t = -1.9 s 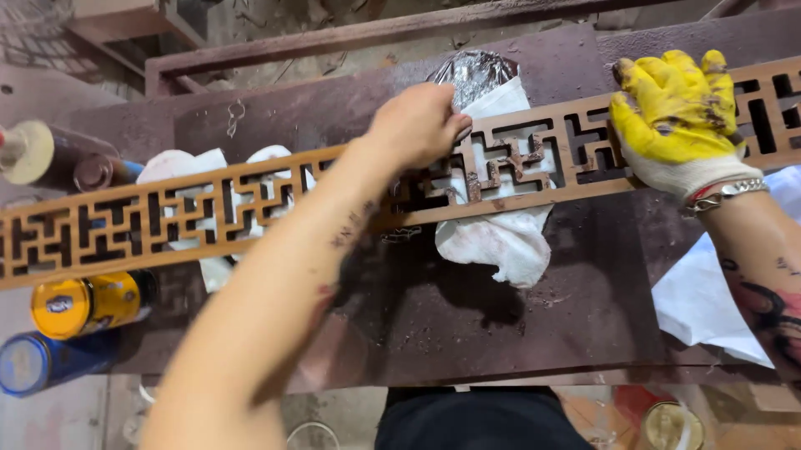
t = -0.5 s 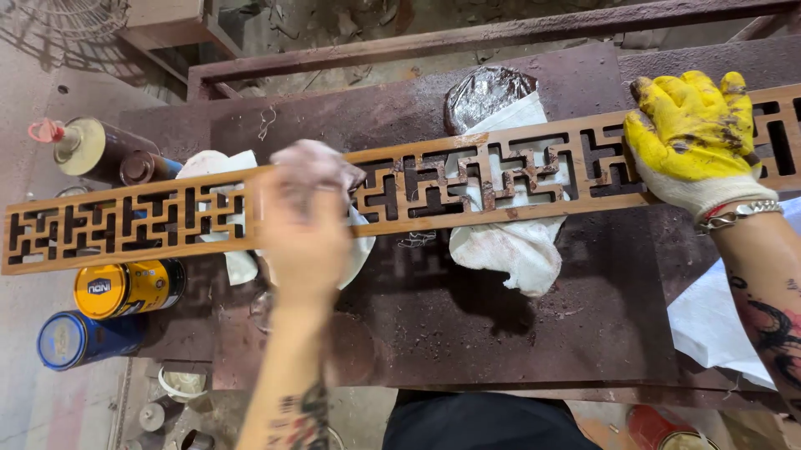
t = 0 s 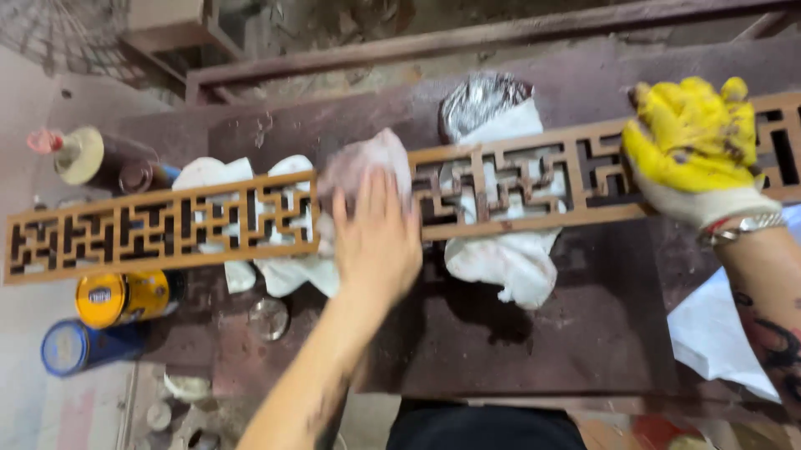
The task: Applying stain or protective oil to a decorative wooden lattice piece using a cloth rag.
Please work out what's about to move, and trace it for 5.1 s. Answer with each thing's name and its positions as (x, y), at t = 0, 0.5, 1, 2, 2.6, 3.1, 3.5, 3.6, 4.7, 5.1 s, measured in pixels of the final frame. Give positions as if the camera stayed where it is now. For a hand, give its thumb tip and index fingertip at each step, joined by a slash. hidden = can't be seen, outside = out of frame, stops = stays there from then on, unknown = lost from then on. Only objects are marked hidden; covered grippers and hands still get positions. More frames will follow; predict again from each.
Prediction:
left hand: (412, 208)/(384, 173) (419, 190)/(394, 162) (412, 205)/(391, 174) (409, 191)/(382, 154) (410, 192)/(386, 158) (415, 210)/(389, 176) (411, 202)/(384, 166) (408, 177)/(380, 143) (413, 222)/(389, 187) (412, 225)/(391, 191)

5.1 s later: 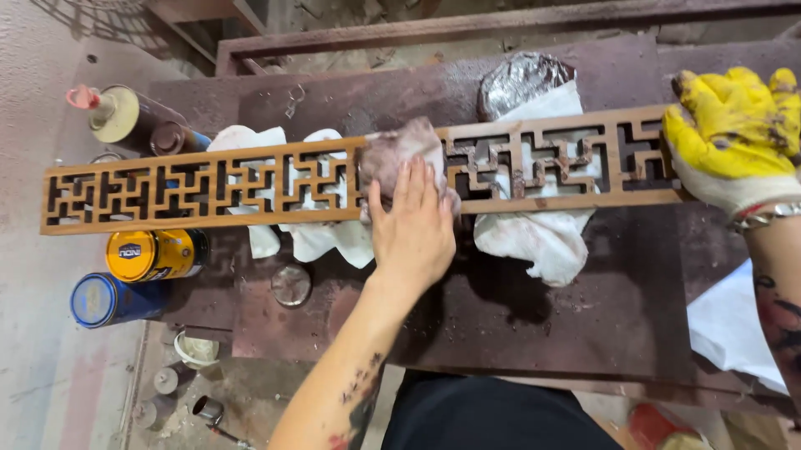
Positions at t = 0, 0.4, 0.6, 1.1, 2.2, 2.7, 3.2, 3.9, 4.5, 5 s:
pinkish-brown stained cloth rag: (402, 162) (404, 167) (409, 160) (403, 161) (422, 186) (387, 290) (374, 154) (367, 156) (364, 151) (362, 159)
left hand: (447, 198)/(427, 164) (449, 215)/(431, 178) (450, 153)/(427, 122) (445, 156)/(424, 119) (403, 177)/(403, 158) (359, 268)/(364, 253) (414, 148)/(416, 146) (429, 145)/(420, 123) (420, 135)/(411, 119) (425, 144)/(417, 139)
right hand: (672, 117)/(685, 84) (677, 121)/(690, 84) (676, 117)/(686, 82) (669, 118)/(679, 81) (675, 116)/(686, 89) (651, 118)/(661, 74) (677, 112)/(693, 75) (673, 109)/(684, 72) (675, 107)/(680, 69) (677, 111)/(682, 76)

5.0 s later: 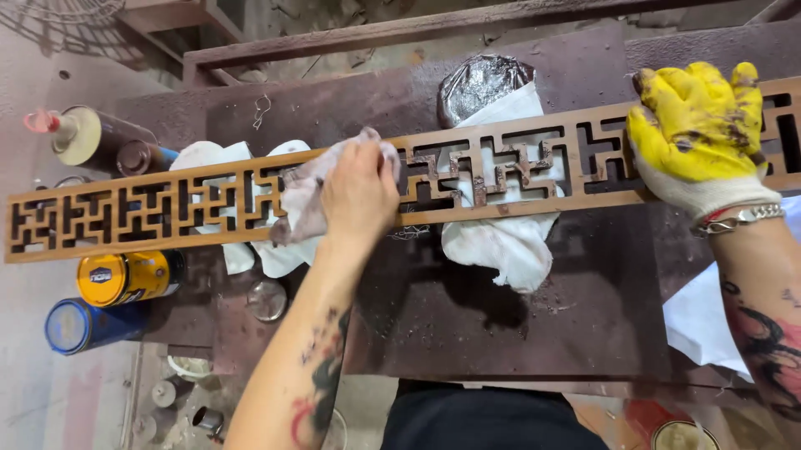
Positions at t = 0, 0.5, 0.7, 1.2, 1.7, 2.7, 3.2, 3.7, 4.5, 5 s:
pinkish-brown stained cloth rag: (320, 185) (318, 182) (321, 188) (319, 186) (327, 191) (327, 203) (331, 196) stops
left hand: (385, 165)/(377, 160) (385, 160)/(377, 147) (385, 160)/(377, 158) (382, 140)/(376, 140) (390, 166)/(379, 148) (376, 159)/(365, 163) (386, 163)/(376, 161) (383, 151)/(374, 157) (383, 168)/(381, 166) (387, 157)/(379, 164)

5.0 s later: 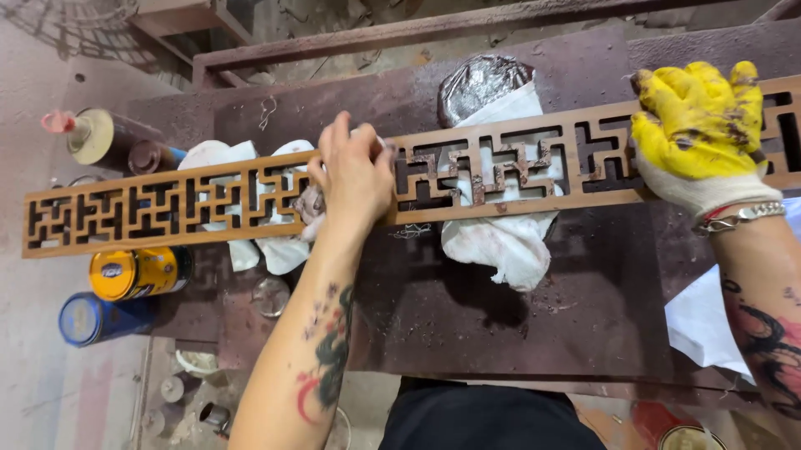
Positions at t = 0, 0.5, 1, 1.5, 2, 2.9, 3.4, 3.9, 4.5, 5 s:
pinkish-brown stained cloth rag: (335, 194) (356, 197) (377, 184) (368, 181) (368, 196) (366, 198) (366, 192) (362, 200) (368, 203) (382, 234)
left hand: (391, 156)/(383, 163) (395, 204)/(385, 203) (390, 166)/(388, 154) (406, 134)/(397, 141) (409, 145)/(398, 155) (408, 143)/(403, 153) (406, 126)/(398, 138) (410, 147)/(401, 157) (408, 133)/(398, 144) (395, 151)/(389, 151)

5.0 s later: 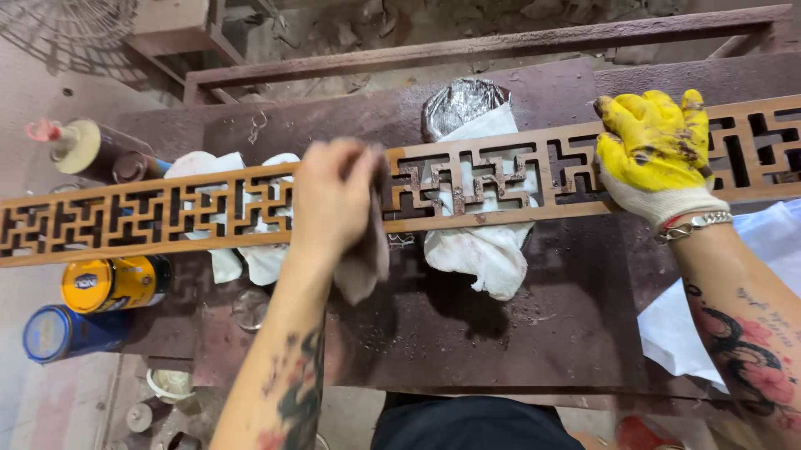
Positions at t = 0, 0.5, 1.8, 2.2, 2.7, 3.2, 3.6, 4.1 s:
pinkish-brown stained cloth rag: (365, 235) (357, 210) (426, 223) (401, 215) (432, 213) (439, 218) (435, 214) (434, 211)
left hand: (379, 156)/(373, 157) (348, 167)/(350, 163) (488, 225)/(497, 210) (486, 216)/(494, 206) (509, 216)/(511, 206) (527, 202)/(521, 199) (521, 210)/(529, 203) (525, 200)/(525, 195)
right hand: (606, 137)/(602, 104) (603, 138)/(600, 102) (591, 136)/(585, 107) (585, 129)/(582, 101) (583, 124)/(582, 94) stops

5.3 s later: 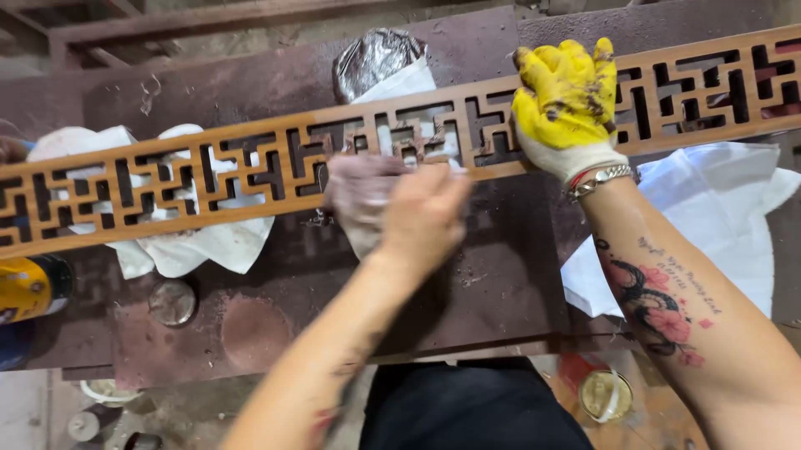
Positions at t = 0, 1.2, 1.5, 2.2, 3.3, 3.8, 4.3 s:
pinkish-brown stained cloth rag: (365, 194) (397, 221) (390, 228) (393, 229) (350, 257) (325, 280) (318, 212)
left hand: (460, 194)/(467, 179) (464, 190)/(469, 183) (444, 182)/(448, 179) (465, 191)/(463, 191) (300, 289)/(306, 274) (299, 275)/(315, 260) (294, 198)/(311, 190)
right hand: (521, 95)/(517, 59) (506, 106)/(513, 57) (510, 103)/(517, 56) (513, 103)/(516, 60) (544, 77)/(539, 57) (540, 89)/(531, 60) (535, 91)/(532, 45)

